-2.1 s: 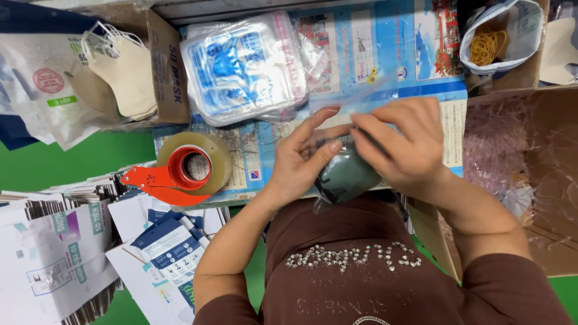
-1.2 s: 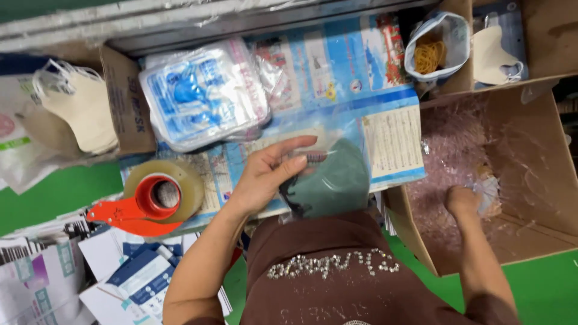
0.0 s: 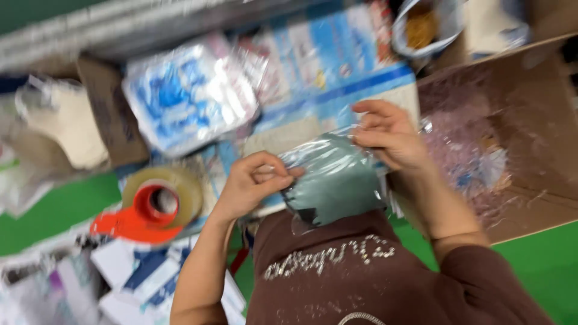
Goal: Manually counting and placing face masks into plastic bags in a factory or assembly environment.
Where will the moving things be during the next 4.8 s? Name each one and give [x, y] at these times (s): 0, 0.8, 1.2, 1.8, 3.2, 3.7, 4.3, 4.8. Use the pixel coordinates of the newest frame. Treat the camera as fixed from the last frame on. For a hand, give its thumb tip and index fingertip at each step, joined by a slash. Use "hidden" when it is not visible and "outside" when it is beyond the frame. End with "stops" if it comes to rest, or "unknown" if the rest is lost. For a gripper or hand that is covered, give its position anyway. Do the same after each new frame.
clear bag of green masks: [334, 181] outside outside outside hidden hidden hidden hidden
stack of green masks: hidden outside outside outside [318, 149] [326, 161] [249, 47] [253, 74]
clear plastic bag: hidden hidden hidden hidden hidden hidden [183, 90] [170, 87]
left hand: [285, 180]/[283, 173] [320, 126]/[321, 118] [319, 127]/[321, 120] [302, 121]/[289, 98] [320, 163]/[317, 140] [311, 167]/[328, 142] [220, 73]/[210, 68] [207, 91]/[206, 90]
right hand: [360, 136]/[356, 118] [331, 54]/[332, 36] outside outside [322, 140]/[316, 118] [325, 153]/[311, 116] [255, 76]/[254, 62] [259, 101]/[257, 81]

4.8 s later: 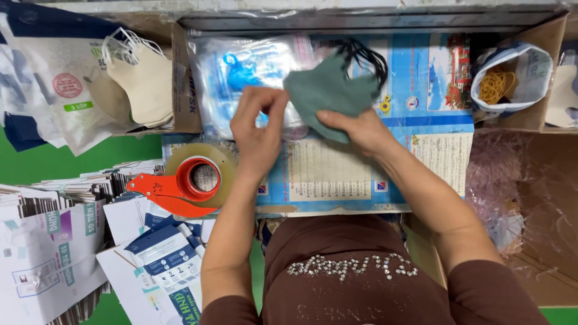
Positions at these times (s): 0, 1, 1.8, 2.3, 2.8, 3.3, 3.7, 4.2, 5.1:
stack of green masks: [332, 93] [375, 182] [398, 197] [420, 215] [487, 199] [558, 218] [464, 238] [461, 219] outside
clear plastic bag: [248, 83] [365, 169] [374, 178] [389, 196] [438, 183] [494, 203] [436, 233] [441, 218] outside
left hand: [283, 97]/[282, 95] [366, 184]/[360, 143] [360, 166]/[352, 155] [365, 179]/[363, 126] [387, 158]/[393, 140] [412, 167]/[419, 145] [351, 189]/[362, 191] [348, 200]/[342, 192] [408, 152]/[413, 146]
right hand: [321, 117]/[322, 95] [366, 182]/[360, 162] [390, 159]/[395, 150] [379, 138]/[381, 124] [556, 219]/[551, 225] [477, 191]/[478, 174] [426, 198]/[422, 192] [431, 181]/[436, 164] [417, 150]/[421, 142]

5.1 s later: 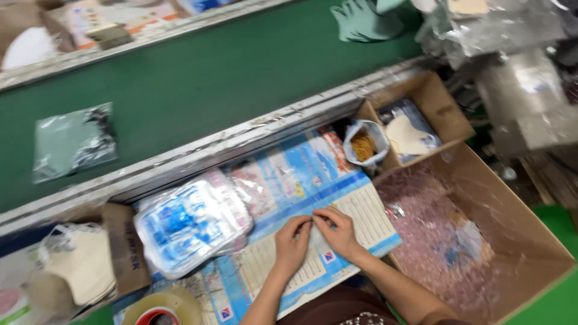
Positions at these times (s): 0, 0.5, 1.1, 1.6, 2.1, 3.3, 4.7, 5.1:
stack of green masks: [366, 23] [366, 23] [366, 23] [366, 23] [366, 23] [269, 204] [243, 174] [243, 174]
left hand: [308, 222]/[309, 216] [308, 221]/[309, 215] [307, 221]/[309, 214] [307, 220]/[309, 214] [307, 222]/[308, 217] [278, 215]/[270, 207] [224, 204]/[233, 201] [228, 207]/[239, 203]
right hand: [316, 217]/[315, 211] [316, 215]/[315, 209] [316, 214]/[315, 207] [312, 206]/[311, 198] [265, 75]/[280, 24] [287, 187]/[286, 174] [359, 205]/[350, 217] [349, 224]/[345, 228]

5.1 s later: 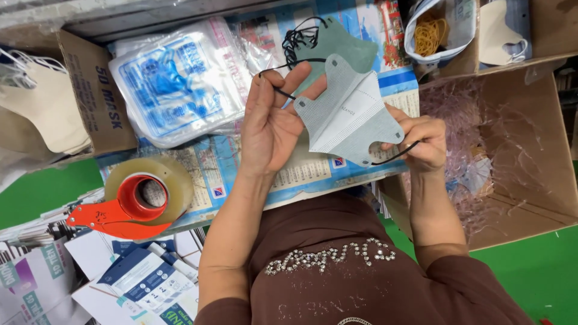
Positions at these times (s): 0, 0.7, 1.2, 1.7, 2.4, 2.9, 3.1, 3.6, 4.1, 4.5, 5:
stack of green masks: [339, 50] [339, 50] [339, 50] [330, 64] [345, 120] [328, 124] [326, 128] [339, 149] [301, 168] [274, 190] [204, 65]
single green mask: [348, 110] [338, 118] [339, 107] hidden hidden hidden hidden hidden hidden hidden hidden
left hand: [261, 85]/[279, 84] [341, 157]/[317, 86] [322, 130]/[302, 85] [322, 75]/[299, 60] [316, 136]/[303, 86] [283, 120]/[316, 124] [313, 155]/[314, 126] [313, 158]/[318, 130] [322, 164]/[327, 140] [311, 167]/[330, 155] [213, 75]/[205, 71]
right hand: [412, 151]/[402, 152] [377, 143]/[374, 142] [355, 113]/[358, 88] [336, 68]/[346, 32] [329, 136]/[335, 83] [338, 151]/[337, 112] [333, 151]/[343, 104] [330, 147]/[328, 117] [330, 151]/[323, 121] [320, 156]/[310, 122] [247, 82]/[247, 56]

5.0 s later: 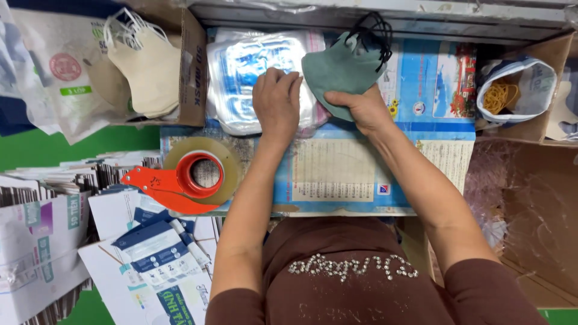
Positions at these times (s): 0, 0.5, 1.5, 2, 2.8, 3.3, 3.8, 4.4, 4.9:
stack of green masks: [343, 74] [345, 78] [358, 120] [342, 183] [363, 187] [370, 199] [402, 177] [391, 235] [394, 208]
clear plastic bag: [260, 79] [264, 79] [304, 110] [342, 175] [363, 176] [375, 192] [407, 171] [392, 231] [395, 208]
left hand: [300, 80]/[295, 75] [298, 72]/[293, 71] [321, 135]/[303, 101] [358, 175]/[353, 145] [353, 166]/[357, 132] [365, 172]/[374, 126] [406, 155]/[414, 136] [359, 193]/[369, 197] [364, 193]/[367, 187]
right hand: [328, 96]/[333, 73] [329, 99]/[333, 81] [338, 145]/[337, 126] [350, 183]/[343, 165] [411, 141]/[426, 130] [397, 134]/[405, 121] [477, 217]/[478, 215] [432, 198]/[429, 194] [443, 177]/[445, 157]

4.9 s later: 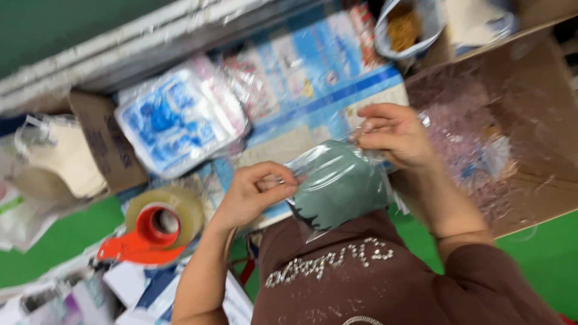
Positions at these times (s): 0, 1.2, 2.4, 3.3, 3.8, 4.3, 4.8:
stack of green masks: [336, 187] outside hidden hidden hidden hidden hidden
clear plastic bag: [336, 187] outside hidden hidden hidden hidden hidden
stack of green masks: hidden outside outside [292, 130] [343, 169] [299, 158] [343, 161]
left hand: [291, 188]/[291, 182] [319, 144]/[319, 137] [325, 145]/[327, 138] [285, 149]/[276, 126] [214, 169]/[271, 137] [295, 178]/[281, 154] [269, 200]/[304, 183]
right hand: [362, 140]/[356, 121] [277, 14]/outside outside [315, 161]/[303, 96] [332, 165]/[330, 130] [315, 170]/[311, 152] [340, 201]/[319, 164]

